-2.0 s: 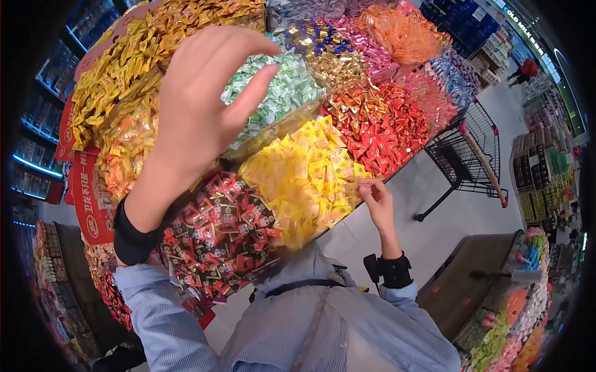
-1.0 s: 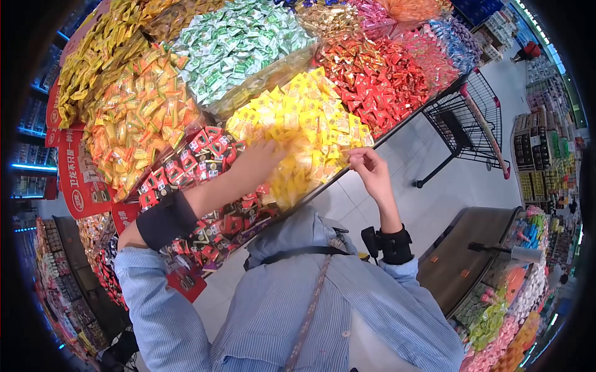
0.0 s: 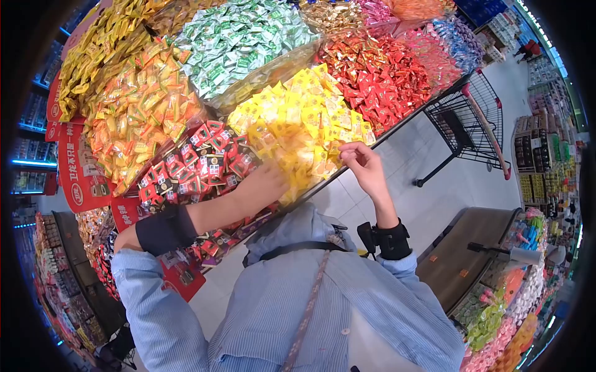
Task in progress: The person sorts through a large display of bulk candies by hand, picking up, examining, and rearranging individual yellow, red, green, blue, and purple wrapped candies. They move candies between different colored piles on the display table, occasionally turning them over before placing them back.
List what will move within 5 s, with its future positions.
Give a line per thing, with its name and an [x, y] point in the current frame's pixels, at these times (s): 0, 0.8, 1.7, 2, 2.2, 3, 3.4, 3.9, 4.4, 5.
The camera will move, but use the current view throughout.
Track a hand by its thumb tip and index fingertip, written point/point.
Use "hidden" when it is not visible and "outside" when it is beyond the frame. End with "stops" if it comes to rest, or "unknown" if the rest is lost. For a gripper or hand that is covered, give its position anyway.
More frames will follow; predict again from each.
yellow wrapped candy: hidden [308, 136] [311, 167] [315, 138] [311, 137] [314, 144] [307, 147] [305, 166] hidden hidden
left hand: [271, 194]/[280, 186] [288, 156]/[303, 151] [280, 185]/[291, 193] [305, 162]/[300, 133] [299, 156]/[299, 134] [307, 157]/[305, 138] [297, 160]/[297, 149] [304, 179]/[300, 164] [277, 108]/[274, 91] [285, 84]/[287, 76]
right hand: [343, 154]/[340, 151] [337, 132]/[321, 134] [331, 148]/[327, 147] [327, 141]/[327, 136] [324, 140]/[327, 132] [325, 122]/[319, 121] [308, 151]/[312, 140] [315, 170]/[319, 166] [335, 145]/[328, 136] [362, 154]/[356, 148]

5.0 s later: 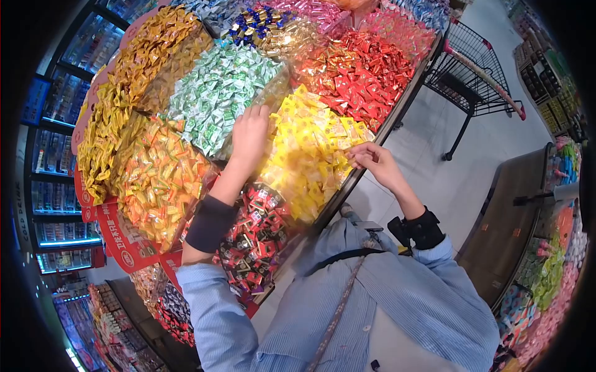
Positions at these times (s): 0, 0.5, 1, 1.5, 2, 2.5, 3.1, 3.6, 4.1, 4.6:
yellow wrapped candy: hidden hidden [331, 161] [329, 167] [337, 196] hidden hidden hidden hidden hidden
left hand: [266, 122]/[265, 114] [307, 153]/[312, 147] [321, 157]/[320, 149] [316, 154]/[322, 156] [330, 199]/[328, 194] [293, 145]/[287, 139] [308, 173]/[302, 170] [294, 182]/[288, 181] [298, 172]/[298, 173] [279, 160]/[276, 163]
right hand: [357, 156]/[351, 153] [361, 162]/[355, 159] [336, 170]/[334, 164] [339, 172]/[339, 175] [348, 203]/[348, 198] [358, 164]/[353, 163] [359, 160]/[354, 159] [341, 179]/[335, 177] [329, 178]/[330, 181] [337, 151]/[332, 150]

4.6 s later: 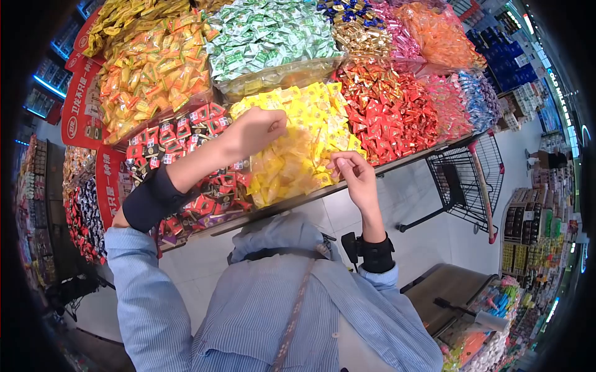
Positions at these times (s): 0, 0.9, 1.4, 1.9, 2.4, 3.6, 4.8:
left hand: [280, 130]/[275, 131] [297, 144]/[298, 139] [299, 201]/[303, 198] [287, 193]/[291, 189] [286, 195]/[298, 190] [266, 177]/[262, 172] [134, 153]/[126, 145]
right hand: [338, 160]/[332, 156] [341, 171]/[338, 169] [327, 187]/[329, 194] [321, 182]/[329, 185] [327, 184]/[333, 184] [330, 174]/[328, 180] [269, 196]/[269, 203]

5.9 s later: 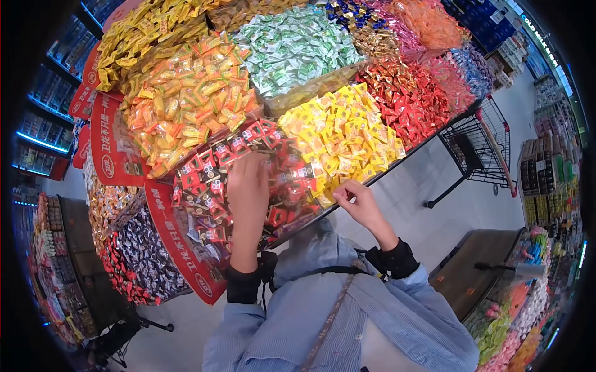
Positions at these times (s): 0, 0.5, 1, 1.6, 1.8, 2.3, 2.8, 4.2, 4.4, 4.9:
red wrapped candy: hidden [300, 172] [369, 145] [415, 121] [414, 125] [433, 108] hidden hidden hidden hidden
left hand: [264, 166]/[262, 158] [279, 171]/[281, 161] [357, 146]/[357, 134] [412, 106]/[411, 109] [410, 114]/[409, 115] [366, 134]/[367, 133] [353, 131]/[354, 130] [303, 173]/[305, 157] [302, 171]/[303, 155] [290, 155]/[291, 144]
right hand: [336, 195]/[339, 195] [322, 173]/[325, 166] [383, 144]/[376, 142] [419, 129]/[415, 123] [418, 135]/[414, 130] [436, 110]/[438, 110] [436, 106]/[437, 106] [350, 202]/[347, 202] [328, 218]/[327, 214] [311, 222]/[309, 217]

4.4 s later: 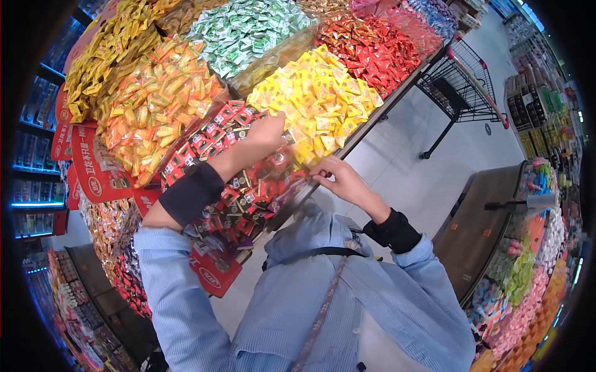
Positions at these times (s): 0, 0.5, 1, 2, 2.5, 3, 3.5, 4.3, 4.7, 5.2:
purple wrapped candy: hidden hidden [316, 134] [357, 88] [337, 94] [334, 92] [352, 107] hidden hidden hidden
left hand: [280, 139]/[277, 123] [262, 123]/[260, 113] [247, 123]/[245, 112] [348, 99]/[347, 88] [330, 104]/[329, 96] [325, 99]/[323, 87] [328, 105]/[324, 92] [280, 189]/[285, 185] [273, 190]/[278, 186] [273, 188]/[279, 182]
right hand: [317, 178]/[314, 173] [302, 187]/[299, 183] [334, 126]/[332, 128] [367, 75]/[364, 75] [348, 80]/[342, 83] [355, 89]/[347, 80] [367, 101]/[366, 101] [303, 175]/[305, 172] [297, 187]/[294, 183] [313, 152]/[316, 152]

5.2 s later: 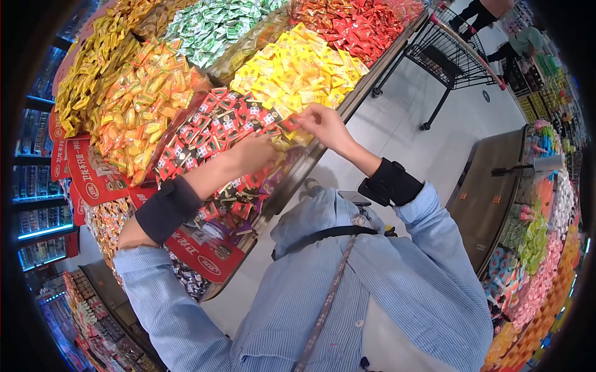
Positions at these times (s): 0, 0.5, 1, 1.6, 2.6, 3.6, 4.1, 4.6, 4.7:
red and black wrapped candy: [290, 123] [251, 111] hidden hidden hidden hidden hidden hidden hidden
left hand: [265, 168]/[270, 162] [266, 158]/[278, 146] [260, 171]/[265, 154] [249, 130]/[250, 140] [277, 160]/[279, 147] [163, 48]/[160, 41] [97, 12]/[98, 7] [112, 12]/[111, 11] [108, 11]/[106, 9]
right hand: [298, 124]/[302, 124] [257, 110]/[254, 105] [295, 139]/[291, 136] [309, 150]/[303, 147] [303, 124]/[298, 122] [252, 96]/[245, 94] [253, 58]/[249, 59] stops

